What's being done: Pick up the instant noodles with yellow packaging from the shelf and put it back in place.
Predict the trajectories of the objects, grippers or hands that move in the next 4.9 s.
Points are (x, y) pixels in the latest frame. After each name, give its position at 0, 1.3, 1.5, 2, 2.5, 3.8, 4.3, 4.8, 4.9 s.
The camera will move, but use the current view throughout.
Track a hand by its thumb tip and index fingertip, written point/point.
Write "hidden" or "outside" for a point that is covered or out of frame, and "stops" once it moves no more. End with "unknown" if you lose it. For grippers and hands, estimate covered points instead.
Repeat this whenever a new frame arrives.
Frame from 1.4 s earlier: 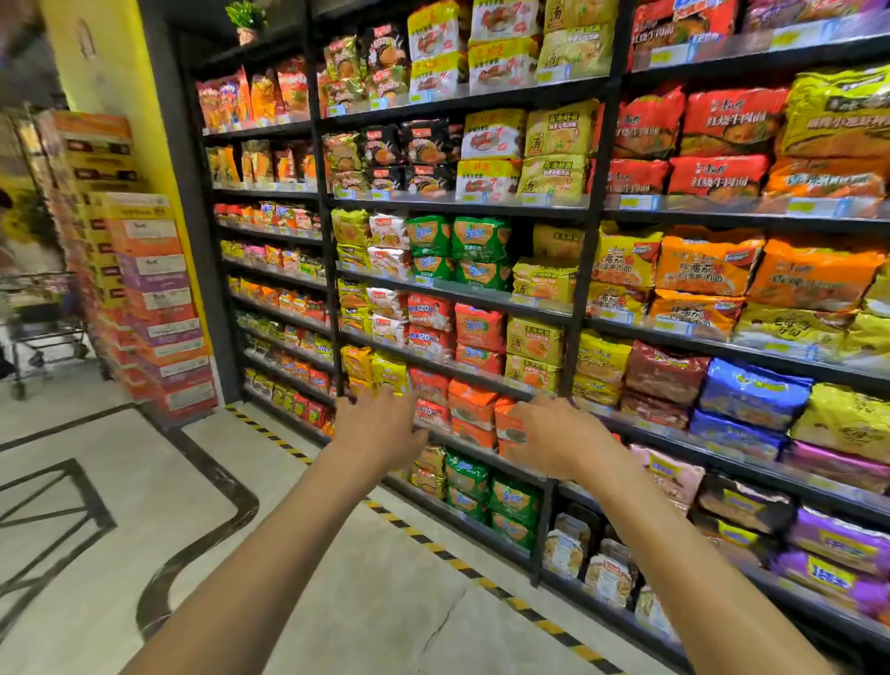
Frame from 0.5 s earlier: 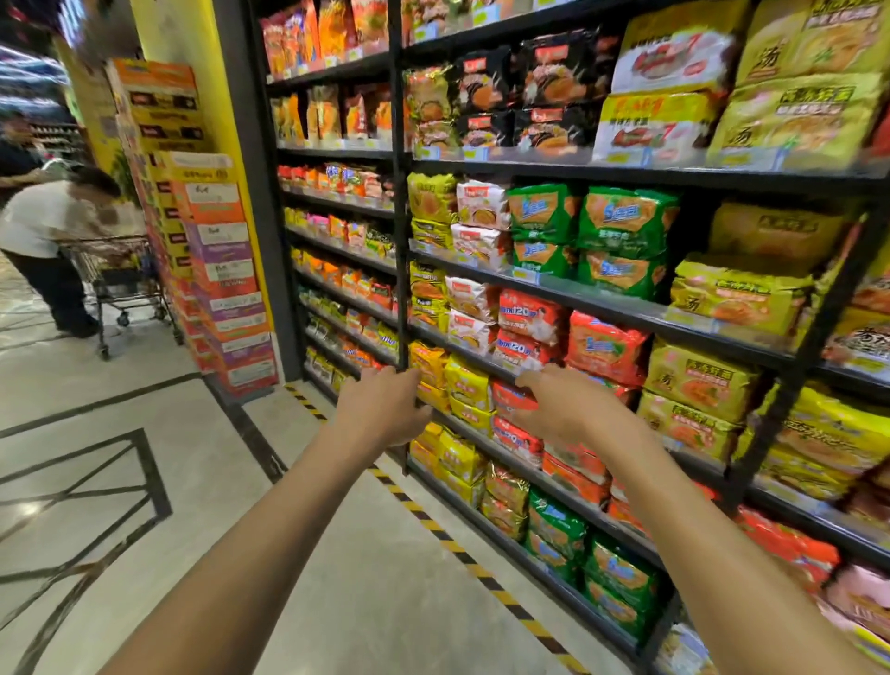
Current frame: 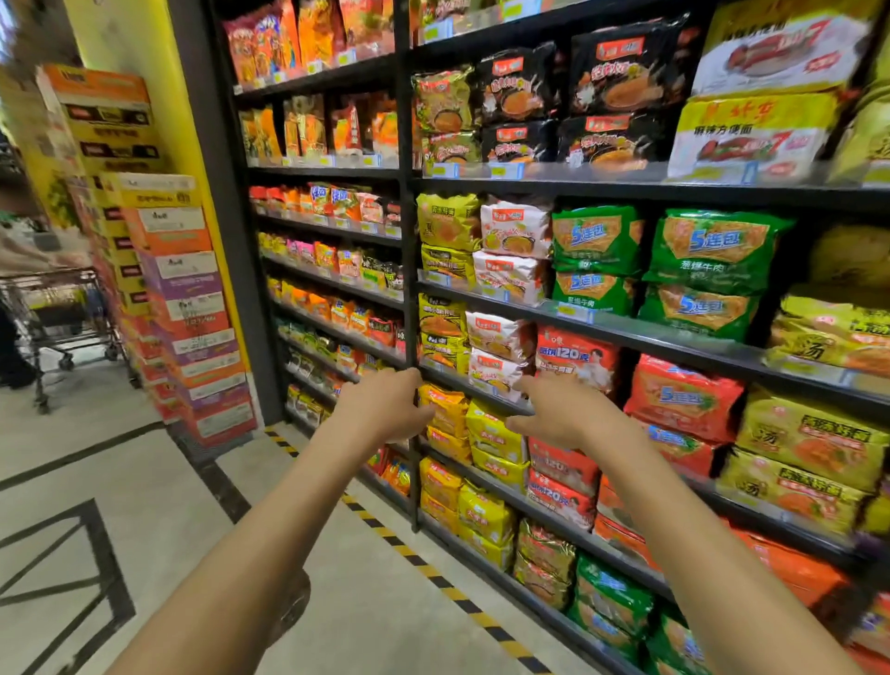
left hand: (436, 404)/(416, 390) (401, 283)/(400, 276) (405, 271)/(407, 265) (411, 246)/(411, 232) (427, 233)/(409, 214) (436, 239)/(418, 215) (429, 244)/(413, 219) (419, 248)/(403, 222) (416, 248)/(398, 221)
right hand: (508, 417)/(518, 385) (442, 300)/(455, 289) (444, 289)/(459, 278) (439, 254)/(455, 241) (449, 237)/(470, 219) (454, 245)/(468, 220) (449, 252)/(463, 228) (443, 256)/(454, 231) (440, 258)/(453, 233)

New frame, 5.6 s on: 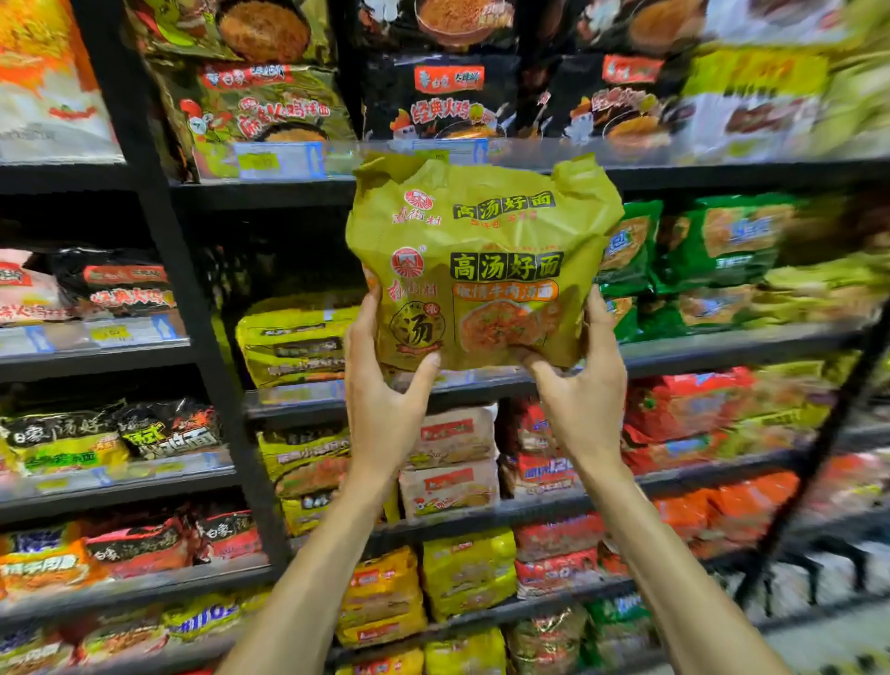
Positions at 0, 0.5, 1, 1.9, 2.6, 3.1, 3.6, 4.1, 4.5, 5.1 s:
yellow beef soup noodle pack: (484, 264) (832, 317) outside outside outside outside outside (859, 237) (841, 235) (836, 237)
left hand: (435, 354)/(375, 292) (765, 402)/(708, 322) outside outside outside outside (876, 283)/(858, 245) (851, 274)/(834, 237) (836, 264)/(821, 230) (829, 270)/(813, 233)
right hand: (523, 355)/(580, 287) (881, 416)/outside outside outside outside outside outside outside (876, 258)/outside (875, 263)/outside

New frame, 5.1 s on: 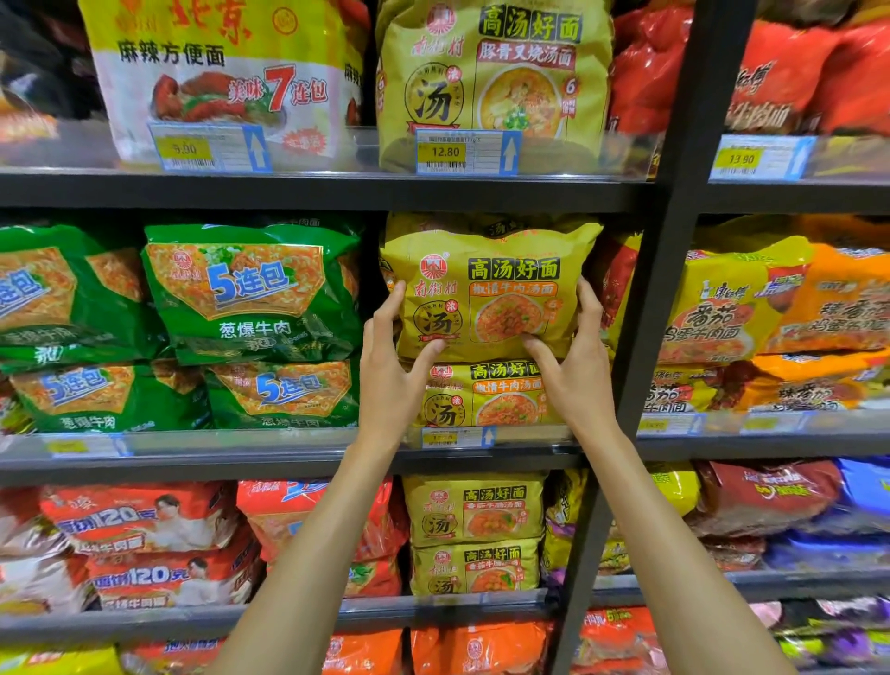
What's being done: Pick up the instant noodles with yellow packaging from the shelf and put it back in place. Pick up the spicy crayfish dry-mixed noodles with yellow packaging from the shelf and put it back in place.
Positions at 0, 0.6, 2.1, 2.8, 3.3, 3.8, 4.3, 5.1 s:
left hand: (441, 341)/(402, 284) (434, 351)/(399, 285) (351, 449)/(333, 403) (655, 553)/(585, 464) outside outside outside outside
right hand: (525, 336)/(578, 274) (532, 338)/(584, 273) (477, 432)/(490, 380) (821, 600)/(764, 484) outside outside outside outside

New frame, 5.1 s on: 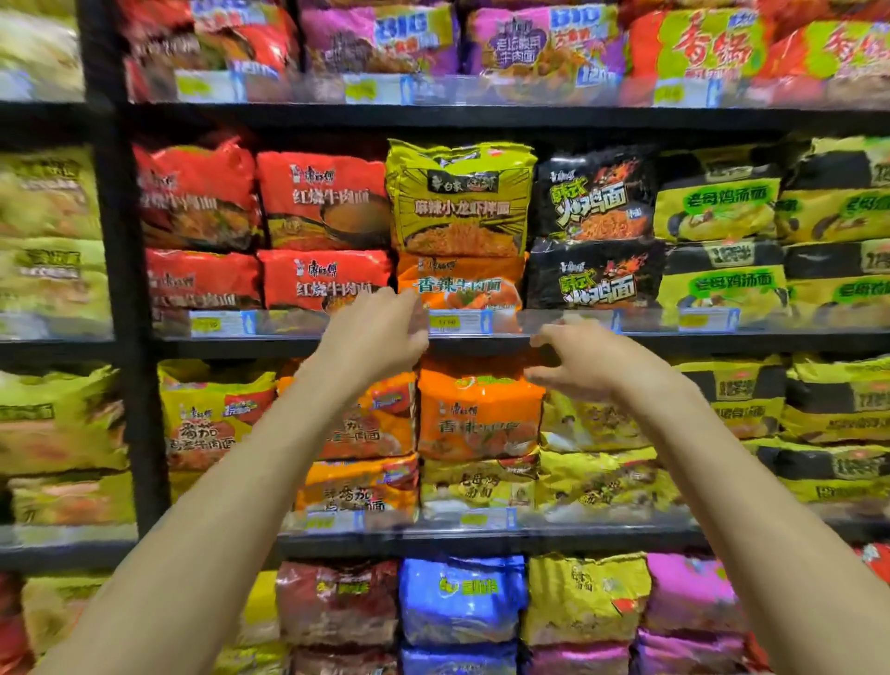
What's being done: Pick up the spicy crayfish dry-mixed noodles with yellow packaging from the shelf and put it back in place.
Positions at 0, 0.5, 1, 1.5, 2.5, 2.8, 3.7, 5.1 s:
yellow spicy crayfish noodle pack: (460, 198) (460, 198) (459, 199) (463, 195) (427, 215) (366, 367) outside outside
left hand: (424, 330)/(411, 307) (404, 247)/(386, 218) (437, 238)/(397, 169) (426, 236)/(397, 167) (365, 272)/(313, 189) (299, 430)/(241, 341) outside unknown
right hand: (521, 371)/(532, 336) (522, 264)/(532, 225) (489, 234)/(530, 162) (490, 237)/(527, 160) (457, 269)/(506, 168) (396, 423)/(444, 309) outside outside

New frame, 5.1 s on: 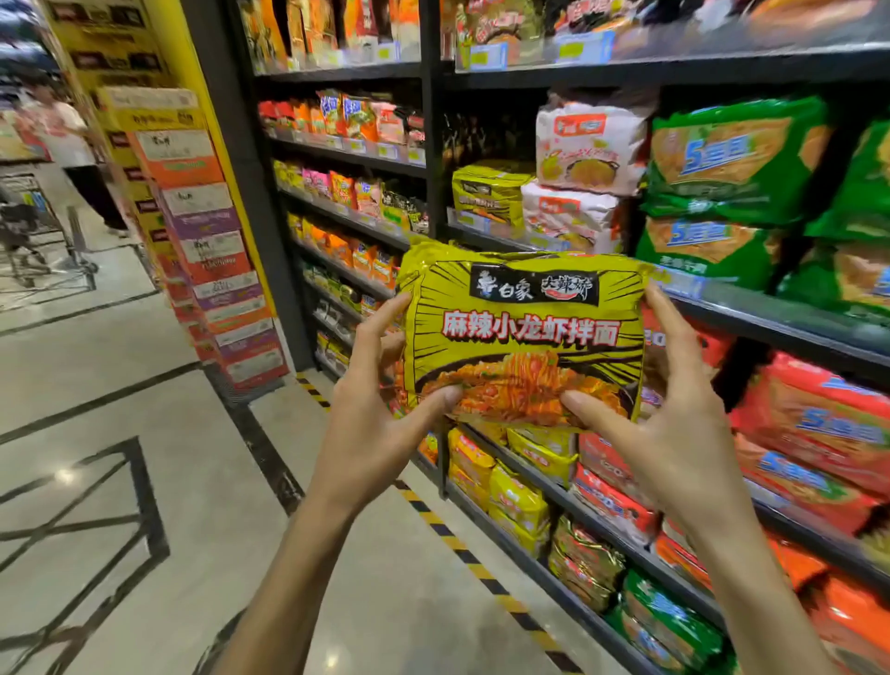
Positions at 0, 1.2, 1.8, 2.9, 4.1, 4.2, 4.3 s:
yellow spicy crayfish noodle pack: (524, 337) (383, 143) (431, 123) (452, 125) stops
left hand: (456, 385)/(407, 293) (399, 188)/(390, 148) (440, 163)/(427, 124) (458, 160)/(448, 127) (457, 170)/(448, 130) stops
right hand: (564, 398)/(647, 282) (427, 189)/(455, 131) (472, 166)/(495, 121) (495, 164)/(511, 128) stops

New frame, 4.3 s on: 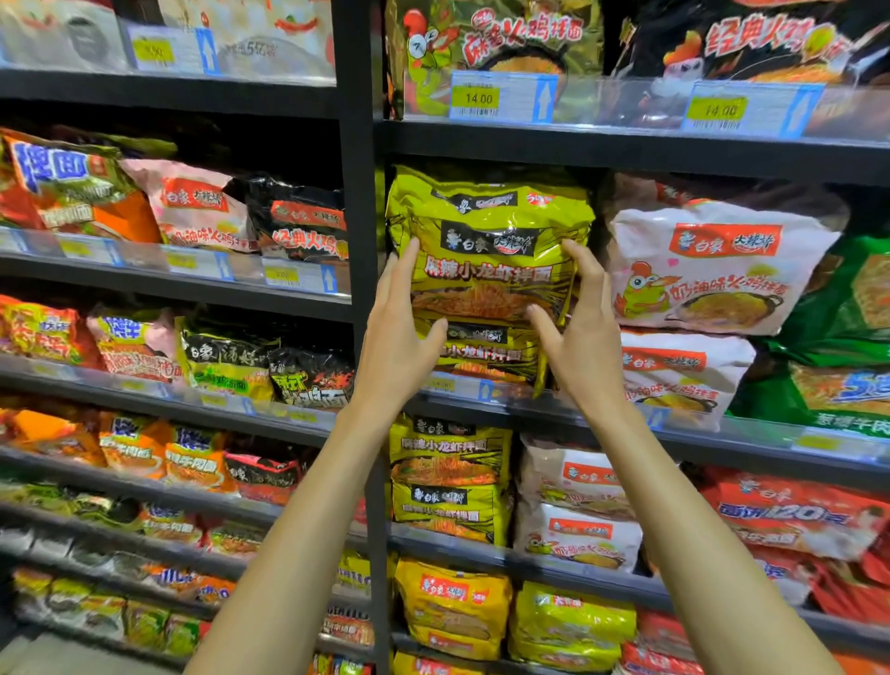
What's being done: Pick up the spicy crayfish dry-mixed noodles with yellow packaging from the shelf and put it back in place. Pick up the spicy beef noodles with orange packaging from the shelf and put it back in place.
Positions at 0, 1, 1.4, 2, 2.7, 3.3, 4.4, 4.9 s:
yellow spicy crayfish noodle pack: (487, 249) (476, 263) (476, 263) (476, 263) hidden hidden hidden hidden
left hand: (443, 318)/(411, 237) (434, 335)/(420, 277) (453, 383)/(441, 336) (636, 442)/(602, 382) unknown
right hand: (534, 307)/(571, 244) (557, 350)/(566, 293) (571, 434)/(581, 380) (771, 522)/(763, 439) unknown

